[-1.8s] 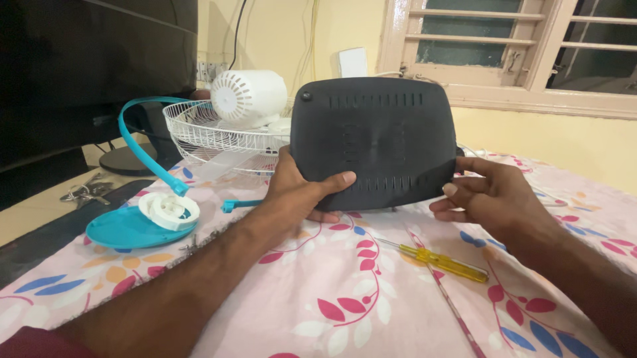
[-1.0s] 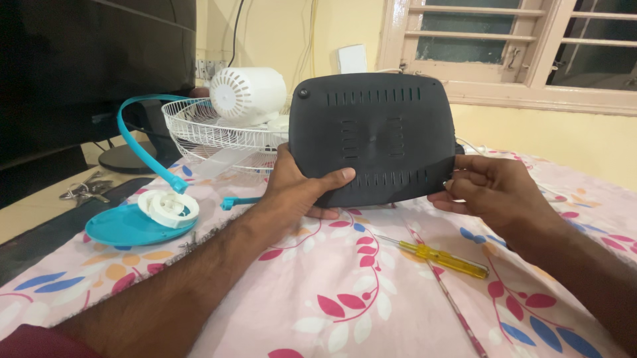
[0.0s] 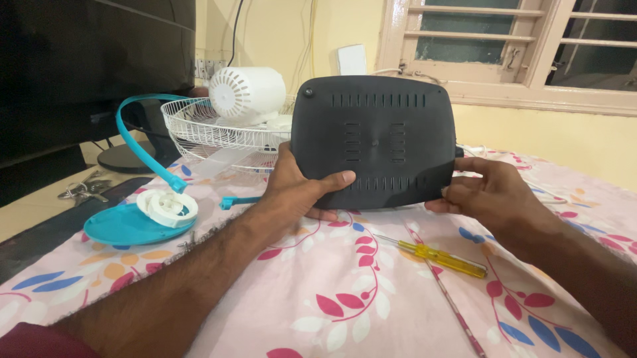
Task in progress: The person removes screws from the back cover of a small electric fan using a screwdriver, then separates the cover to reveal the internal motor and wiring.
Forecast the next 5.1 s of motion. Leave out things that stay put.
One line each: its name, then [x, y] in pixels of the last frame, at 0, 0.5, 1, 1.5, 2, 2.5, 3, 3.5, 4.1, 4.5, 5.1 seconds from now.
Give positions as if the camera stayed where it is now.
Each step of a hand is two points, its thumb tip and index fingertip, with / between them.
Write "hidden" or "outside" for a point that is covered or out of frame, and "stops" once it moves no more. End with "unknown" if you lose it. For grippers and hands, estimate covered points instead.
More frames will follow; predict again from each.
yellow screwdriver: [438, 257] [438, 257] [430, 254] [490, 204] [486, 211] [481, 211] [487, 207] [480, 212] stops
black rubber foot with screw: [445, 191] [443, 193] [438, 188] [434, 190] [434, 194] stops
right hand: [442, 195]/[447, 176] [463, 185]/[461, 175] [451, 247]/[444, 235] [489, 215]/[502, 212] [487, 222]/[498, 227] [481, 220]/[491, 225] [482, 203]/[488, 205] [469, 210]/[488, 235] [456, 210]/[475, 219] [459, 212]/[475, 217] [460, 214]/[478, 221]

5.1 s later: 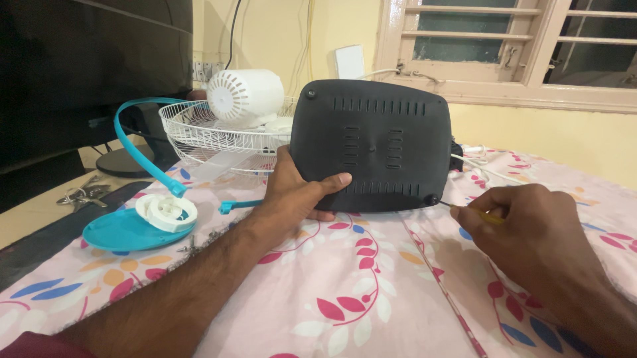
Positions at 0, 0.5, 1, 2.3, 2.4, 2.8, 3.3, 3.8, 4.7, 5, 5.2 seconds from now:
yellow screwdriver: [480, 214] [464, 210] [467, 215] [460, 213] [460, 215] [460, 212] [464, 207] [463, 210] [462, 209] [462, 205] [457, 209]
left hand: [345, 177]/[307, 151] [346, 176]/[307, 160] [343, 173]/[295, 143] [331, 165]/[290, 150] [329, 170]/[288, 162] [326, 167]/[300, 172] [329, 168]/[299, 172] stops
right hand: [459, 215]/[476, 222] [457, 200]/[474, 216] [453, 219]/[469, 220] [449, 219]/[462, 222] [445, 218]/[458, 221] [446, 208]/[463, 226] [459, 211]/[471, 228] [452, 208]/[470, 215] [447, 211]/[468, 209] [450, 206]/[464, 213] [455, 200]/[472, 217]

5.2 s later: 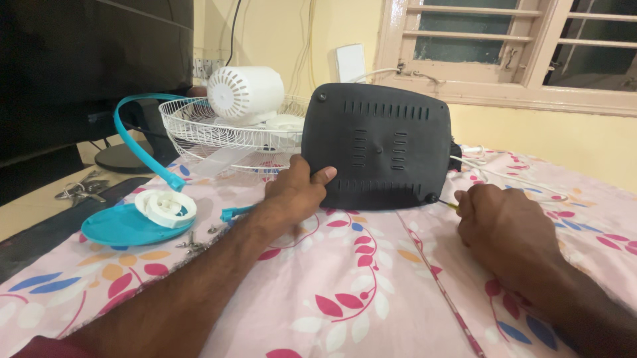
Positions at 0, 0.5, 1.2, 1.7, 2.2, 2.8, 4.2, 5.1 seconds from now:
left hand: [334, 169]/[304, 172] [333, 170]/[303, 174] [334, 169]/[305, 174] [335, 169]/[305, 173] [334, 164]/[305, 173] [327, 159]/[305, 166] [321, 157]/[302, 167] [321, 155]/[300, 160]
right hand: [457, 199]/[473, 217] [454, 214]/[471, 216] [464, 213]/[480, 215] [446, 202]/[474, 218] [452, 195]/[477, 218] [441, 205]/[471, 195] [432, 190]/[442, 203] [444, 211]/[462, 218]

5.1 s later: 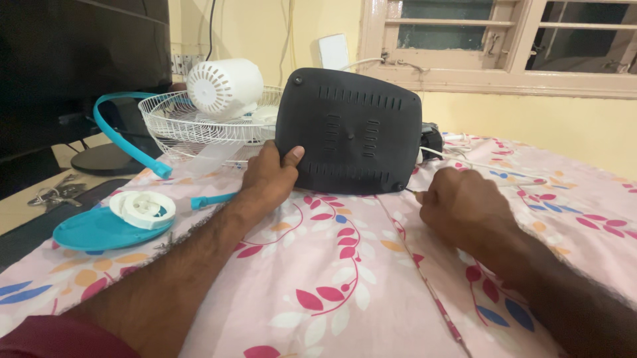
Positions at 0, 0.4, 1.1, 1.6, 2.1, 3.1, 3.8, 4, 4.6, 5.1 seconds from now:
right hand: [422, 198]/[439, 204] [421, 201]/[442, 194] [419, 201]/[440, 209] [420, 205]/[441, 198] [415, 201]/[442, 207] [414, 201]/[439, 210] [408, 200]/[442, 192] [415, 203]/[435, 204] [414, 202]/[442, 194] [421, 180]/[439, 193]

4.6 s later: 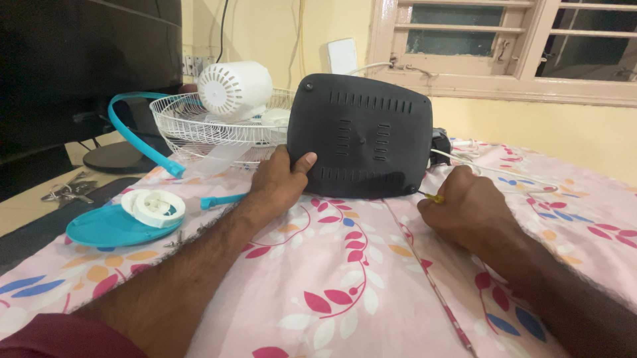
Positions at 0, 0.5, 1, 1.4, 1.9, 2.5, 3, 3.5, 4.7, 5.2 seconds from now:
yellow screwdriver: [437, 199] [433, 195] [432, 197] [431, 197] [438, 198] [436, 195] [428, 194] [428, 194] [517, 185] [497, 217]
left hand: [313, 154]/[291, 162] [313, 152]/[293, 158] [313, 154]/[293, 160] [312, 154]/[292, 160] [313, 154]/[292, 161] [313, 154]/[292, 160] [311, 154]/[290, 161] [313, 154]/[290, 162] [311, 161]/[278, 125] [312, 165]/[278, 133]
right hand: [422, 206]/[451, 198] [430, 184]/[448, 197] [428, 196]/[444, 205] [421, 204]/[440, 207] [420, 200]/[444, 198] [426, 191]/[438, 198] [427, 179]/[447, 197] [424, 193]/[441, 203] [494, 180]/[512, 189] [529, 222]/[516, 213]

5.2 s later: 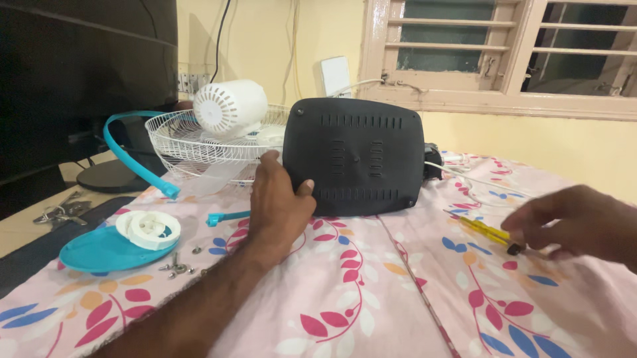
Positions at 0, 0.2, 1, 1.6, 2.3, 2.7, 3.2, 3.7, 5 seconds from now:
black rubber foot with screw: [514, 250] [510, 246] hidden hidden [312, 204] stops
left hand: [309, 183]/[275, 152] [300, 182]/[287, 165] [297, 174]/[289, 172] [300, 172]/[307, 187] [303, 172]/[308, 189] [304, 175]/[311, 188] [304, 174]/[309, 188] [303, 173]/[310, 189] [307, 199]/[313, 187]
right hand: [524, 236]/[512, 227] [516, 252]/[509, 247] [344, 211]/[344, 210] [316, 209]/[314, 203] [319, 208]/[319, 200] [320, 214]/[324, 206] [321, 209]/[321, 202] [320, 211]/[320, 206] [322, 204]/[324, 207]

